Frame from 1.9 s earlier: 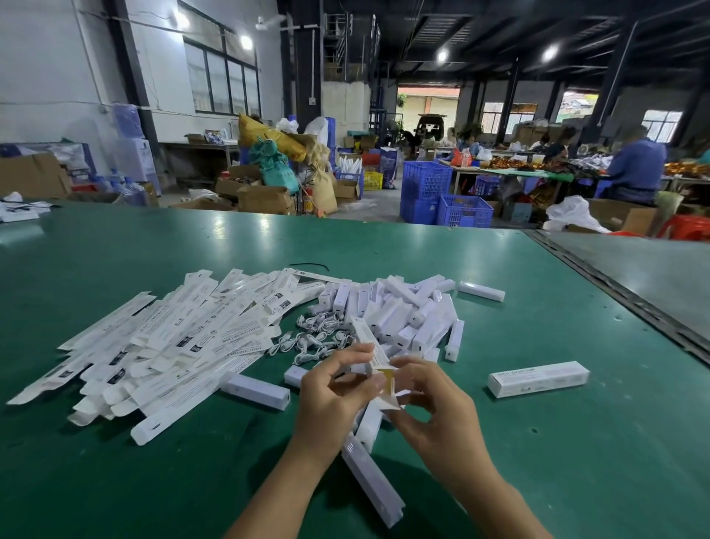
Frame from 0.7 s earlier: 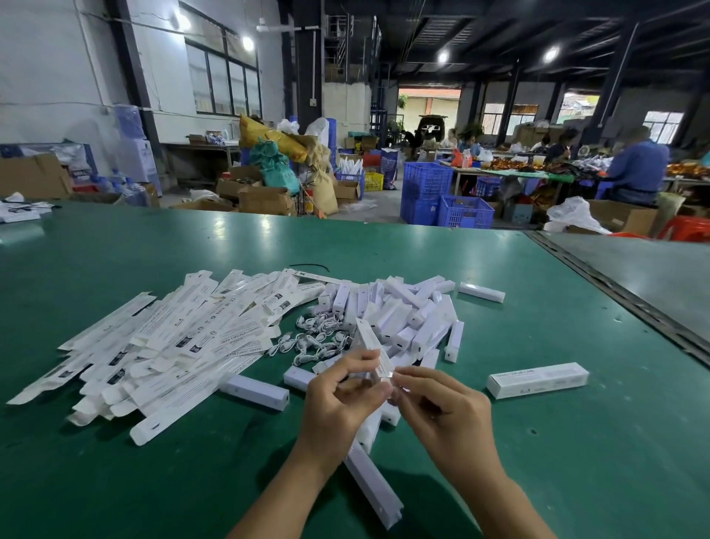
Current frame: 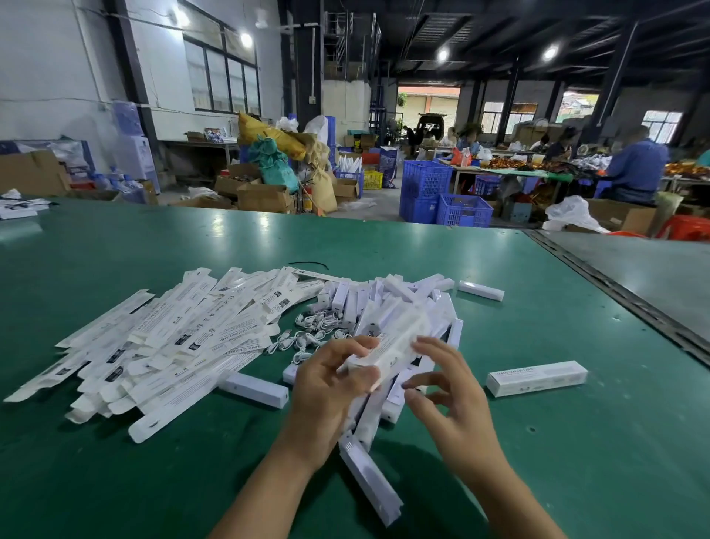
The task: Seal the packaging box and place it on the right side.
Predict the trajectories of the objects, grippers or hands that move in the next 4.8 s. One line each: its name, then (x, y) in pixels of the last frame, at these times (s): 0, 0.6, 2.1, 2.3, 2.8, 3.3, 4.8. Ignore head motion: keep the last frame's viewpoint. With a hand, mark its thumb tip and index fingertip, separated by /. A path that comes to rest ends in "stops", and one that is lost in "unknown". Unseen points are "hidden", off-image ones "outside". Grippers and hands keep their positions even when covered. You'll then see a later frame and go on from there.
white printed packaging box: (390, 347) (360, 352) (289, 355) (290, 354) (289, 350) (294, 343) (345, 355)
white LED light bar: (372, 416) (372, 416) (383, 430) (385, 396) (394, 379) (383, 383) hidden
white LED light bar: (371, 479) (371, 479) (385, 480) stops
left hand: (381, 371)/(371, 359) (380, 367)/(383, 353) (288, 341)/(296, 354) (287, 341)/(296, 352) (293, 342)/(305, 351) (303, 339)/(312, 350) (355, 351)/(369, 365)
right hand: (404, 388)/(406, 348) (380, 397)/(377, 379) (362, 428)/(373, 424) (397, 411)/(385, 395) (425, 381)/(410, 396) (416, 391)/(411, 408) (373, 435)/(349, 407)

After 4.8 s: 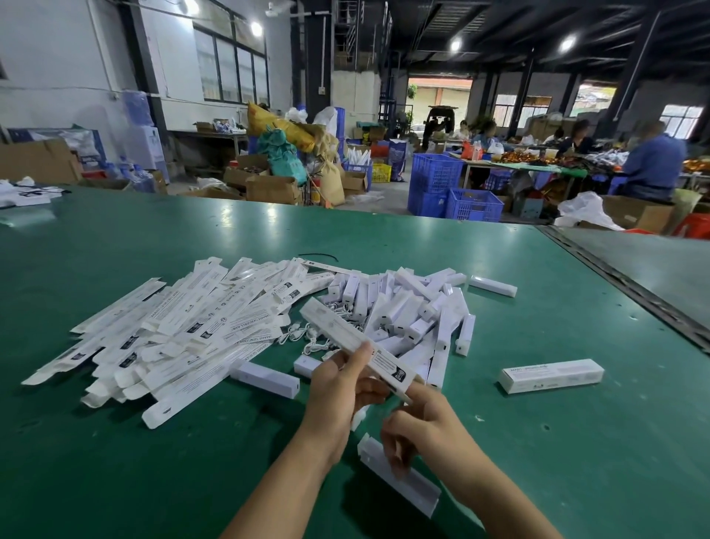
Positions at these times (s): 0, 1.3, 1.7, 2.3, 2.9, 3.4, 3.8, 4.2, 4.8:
white printed packaging box: (358, 347) (259, 341) (288, 333) (314, 335) (333, 338) (338, 341) (351, 344) (364, 347) (356, 345)
coiled white data cable: hidden hidden (391, 329) (434, 380) (432, 381) (435, 370) (426, 373) (431, 380) hidden
left hand: (368, 343)/(381, 357) (272, 328)/(263, 329) (297, 328)/(299, 330) (330, 330)/(334, 331) (350, 334)/(356, 336) (355, 339)/(360, 340) (371, 346)/(372, 345) (391, 354)/(388, 350) (374, 346)/(375, 346)
right hand: (386, 428)/(363, 399) (324, 331)/(328, 330) (389, 313)/(383, 308) (420, 397)/(429, 352) (420, 396)/(426, 369) (427, 380)/(431, 350) (426, 384)/(428, 366) (435, 381)/(439, 378) (429, 379)/(420, 373)

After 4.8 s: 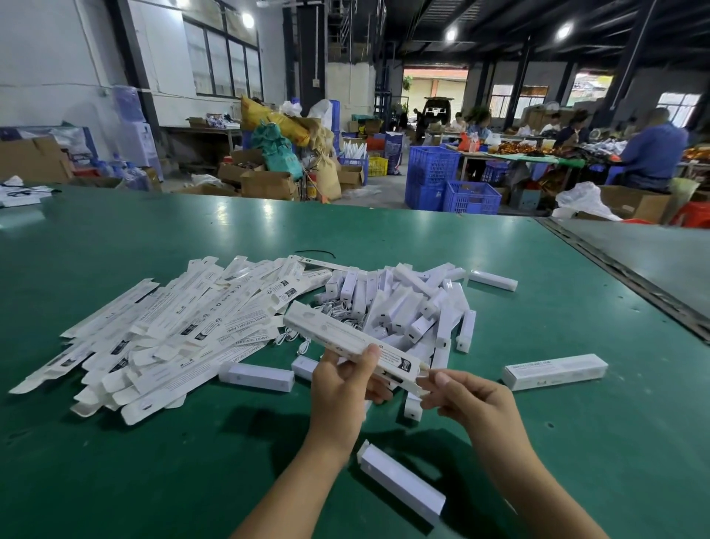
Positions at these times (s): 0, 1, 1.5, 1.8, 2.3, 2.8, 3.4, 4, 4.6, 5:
white printed packaging box: (355, 346) (382, 354) (401, 342) (402, 341) (383, 344) (385, 344) (387, 348) (388, 344) (390, 347) (398, 352)
left hand: (374, 347)/(374, 346) (402, 359)/(410, 363) (417, 380)/(411, 338) (425, 389)/(416, 340) (411, 363)/(397, 340) (404, 375)/(399, 350) (415, 372)/(401, 347) (423, 396)/(402, 349) (420, 391)/(401, 351) (417, 386)/(411, 358)
right hand: (432, 380)/(422, 374) (420, 396)/(417, 380) (438, 382)/(452, 391) (431, 389)/(451, 393) (419, 412)/(412, 358) (417, 397)/(407, 373) (426, 387)/(421, 363) (427, 387)/(417, 375) (424, 389)/(415, 381) (417, 396)/(419, 382)

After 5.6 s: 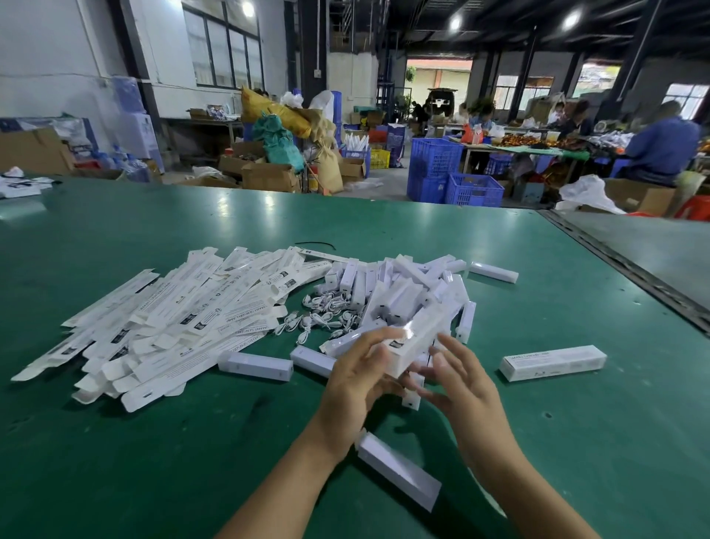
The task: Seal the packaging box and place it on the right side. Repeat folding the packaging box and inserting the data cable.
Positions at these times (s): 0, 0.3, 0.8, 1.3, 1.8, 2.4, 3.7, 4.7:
white printed packaging box: (415, 338) (426, 349) (449, 351) (557, 374) (574, 380) stops
white printed packaging box: hidden hidden hidden hidden hidden hidden (381, 305) (367, 369)
left hand: (396, 348)/(410, 338) (360, 328)/(390, 334) (407, 369)/(425, 351) (402, 373)/(410, 353) (381, 364)/(388, 353) (274, 316)/(267, 278) (426, 340)/(410, 325) (346, 322)/(361, 329)
right hand: (429, 354)/(432, 332) (466, 348)/(473, 320) (423, 370)/(407, 365) (499, 358)/(502, 362) (490, 361)/(478, 363) (472, 358)/(461, 366) (427, 367)/(411, 367) (398, 397)/(400, 394)

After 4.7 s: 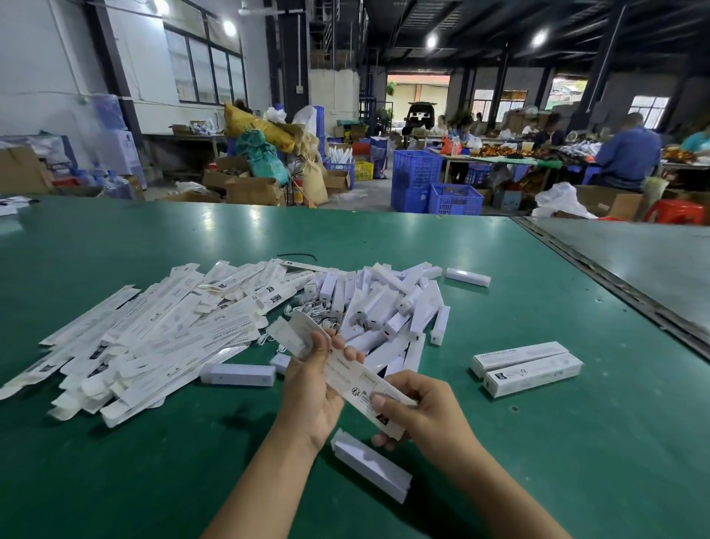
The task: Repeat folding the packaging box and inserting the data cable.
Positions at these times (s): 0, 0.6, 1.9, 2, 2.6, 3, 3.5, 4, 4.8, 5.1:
white printed packaging box: (342, 372) (383, 339) (368, 349) (368, 349) (371, 347) (367, 344) (362, 342) (354, 341) (362, 352) (366, 358)
left hand: (320, 329)/(335, 335) (378, 346)/(349, 311) (390, 366)/(378, 358) (387, 361)/(384, 345) (376, 356)/(388, 368) (395, 379)/(395, 357) (398, 380)/(396, 364) (404, 381)/(389, 356) (388, 362)/(378, 339) (381, 369)/(349, 307)
right hand: (372, 398)/(374, 395) (411, 357)/(391, 362) (400, 384)/(393, 374) (399, 391)/(385, 370) (395, 377)/(389, 373) (403, 375)/(393, 358) (402, 375)/(395, 369) (405, 376)/(398, 370) (385, 393)/(395, 388) (383, 397)/(384, 390)

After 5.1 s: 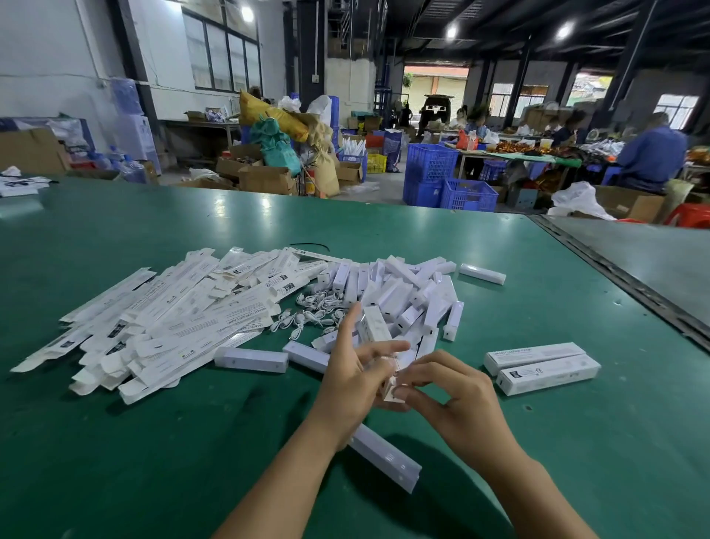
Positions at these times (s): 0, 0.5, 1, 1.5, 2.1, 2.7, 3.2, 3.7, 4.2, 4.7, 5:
white printed packaging box: (380, 349) (387, 358) (376, 330) (327, 319) (305, 319) (328, 316) (354, 328) (289, 318) (215, 347) (239, 337) (312, 334)
white LED light bar: (401, 386) (401, 386) (401, 386) (399, 392) (408, 348) (398, 353) hidden hidden hidden hidden hidden
coiled white data cable: hidden hidden hidden hidden hidden hidden hidden hidden hidden (321, 314) (369, 339)
left hand: (396, 360)/(365, 297) (378, 344)/(391, 319) (393, 361)/(397, 337) (341, 320)/(337, 320) (321, 317)/(313, 327) (345, 322)/(340, 320) (379, 341)/(367, 327) (316, 317)/(297, 313) (234, 333)/(221, 346) (252, 325)/(243, 336) (313, 325)/(329, 334)
right hand: (396, 388)/(398, 381) (413, 383)/(417, 333) (392, 376)/(396, 349) (373, 402)/(386, 380) (418, 370)/(415, 359) (410, 367)/(412, 348) (411, 382)/(403, 376) (411, 346)/(400, 336) (314, 329)/(299, 329) (319, 317)/(315, 316) (370, 340)/(373, 346)

